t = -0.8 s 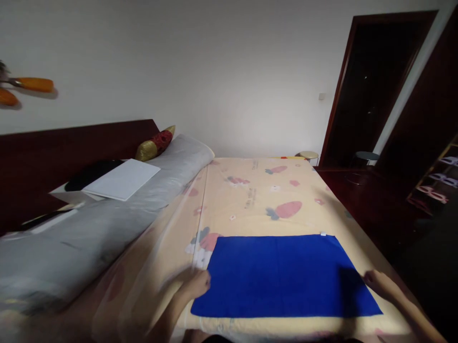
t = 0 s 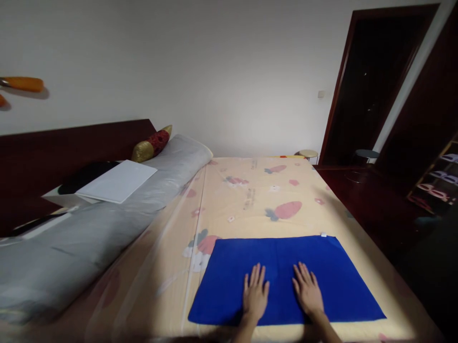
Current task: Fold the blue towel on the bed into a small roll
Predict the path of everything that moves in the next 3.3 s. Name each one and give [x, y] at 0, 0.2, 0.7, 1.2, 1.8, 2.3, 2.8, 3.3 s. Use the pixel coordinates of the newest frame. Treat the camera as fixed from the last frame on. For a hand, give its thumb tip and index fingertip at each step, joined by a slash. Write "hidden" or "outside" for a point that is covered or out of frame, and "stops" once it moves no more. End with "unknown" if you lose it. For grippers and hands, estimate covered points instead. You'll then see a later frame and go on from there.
left hand: [261, 286]/[260, 269] [224, 287]/[221, 273] [272, 285]/[274, 267] [219, 287]/[218, 272] [255, 253]/[255, 241] [225, 250]/[223, 241] [277, 284]/[277, 268] [204, 293]/[199, 280]
right hand: [298, 284]/[298, 269] [337, 289]/[340, 272] [280, 285]/[277, 269] [340, 283]/[343, 268] [298, 255]/[297, 244] [327, 252]/[329, 241] [286, 278]/[286, 265] [351, 293]/[352, 275]

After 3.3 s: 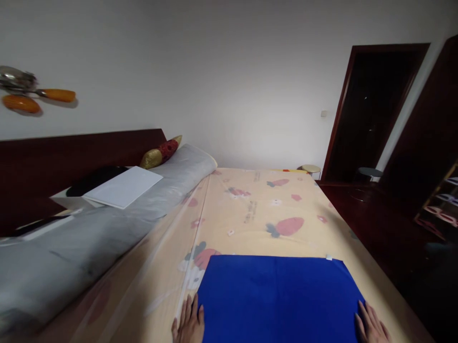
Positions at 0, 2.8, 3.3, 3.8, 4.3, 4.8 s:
blue towel: [278, 301] [277, 302] [278, 300] [276, 281] [259, 265] [273, 283]
left hand: [199, 311]/[195, 296] [282, 257]/[278, 253] [283, 257]/[278, 252] [263, 222]/[260, 223] [217, 232]/[217, 225] [235, 228]/[230, 227]

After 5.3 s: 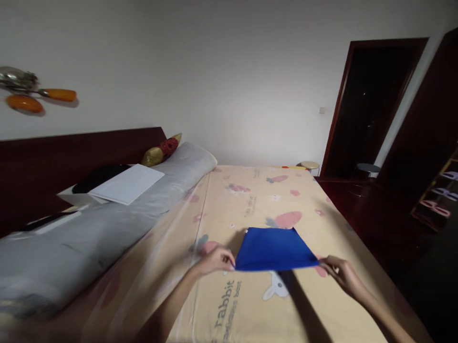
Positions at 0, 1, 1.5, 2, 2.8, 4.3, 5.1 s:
blue towel: [274, 249] [276, 281] stops
left hand: [236, 270]/[233, 267] [267, 294]/[272, 282] [268, 295]/[270, 278] [269, 295]/[271, 277] [249, 294]/[251, 277] [283, 302]/[283, 282] [251, 304]/[257, 284]
right hand: [321, 265]/[319, 268] [290, 292]/[284, 284] [272, 295]/[272, 281] [272, 296]/[272, 280] [266, 293]/[265, 277] [294, 299]/[297, 283] [257, 302]/[253, 285]

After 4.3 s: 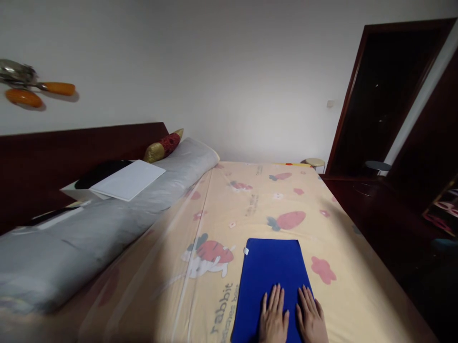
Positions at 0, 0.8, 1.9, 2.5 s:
left hand: [283, 310]/[284, 289] [250, 310]/[256, 289] [271, 265]/[274, 251] [251, 247]/[251, 236]
right hand: [295, 307]/[298, 290] [255, 309]/[252, 290] [276, 266]/[274, 254] [291, 250]/[295, 241]

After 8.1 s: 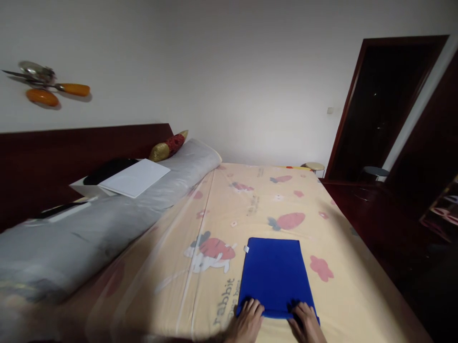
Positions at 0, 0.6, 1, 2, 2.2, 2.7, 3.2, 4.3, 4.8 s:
left hand: [259, 320]/[265, 310] [243, 308]/[244, 307] [264, 315]/[271, 304] [243, 321]/[244, 316] [234, 324]/[244, 315] [225, 322]/[244, 309] [235, 324]/[239, 319] [267, 312]/[270, 301] [263, 306]/[265, 298]
right hand: [289, 320]/[288, 315] [305, 308]/[307, 312] [280, 312]/[277, 309] [307, 314]/[311, 318] [314, 326]/[313, 324] [313, 321]/[314, 324] [314, 321]/[317, 327] [279, 310]/[280, 308] [286, 308]/[284, 303]

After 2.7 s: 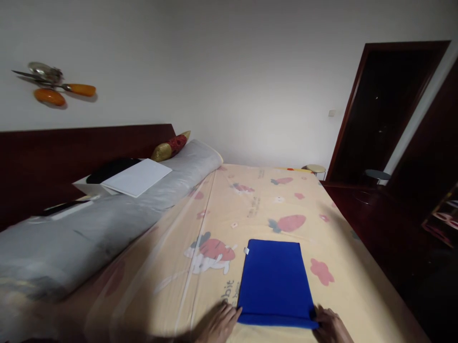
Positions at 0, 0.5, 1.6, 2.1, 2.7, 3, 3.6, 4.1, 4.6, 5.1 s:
blue towel: [276, 282] [276, 282] [276, 280] [276, 280] [275, 280] [276, 280] [275, 280] [276, 273] stops
left hand: [224, 324]/[244, 311] [235, 326]/[239, 321] [266, 315]/[270, 304] [263, 308]/[265, 301] [267, 312]/[277, 297] [247, 304]/[257, 289] [236, 314]/[251, 305] [249, 297]/[258, 286] [243, 296]/[255, 281] [248, 297]/[258, 282]
right hand: [313, 325]/[315, 328] [314, 325]/[317, 331] [279, 313]/[280, 311] [286, 311]/[284, 306] [283, 318]/[275, 304] [305, 317]/[299, 300] [308, 322]/[301, 309] [288, 302]/[286, 292] [299, 301]/[297, 288] [296, 302]/[295, 286]

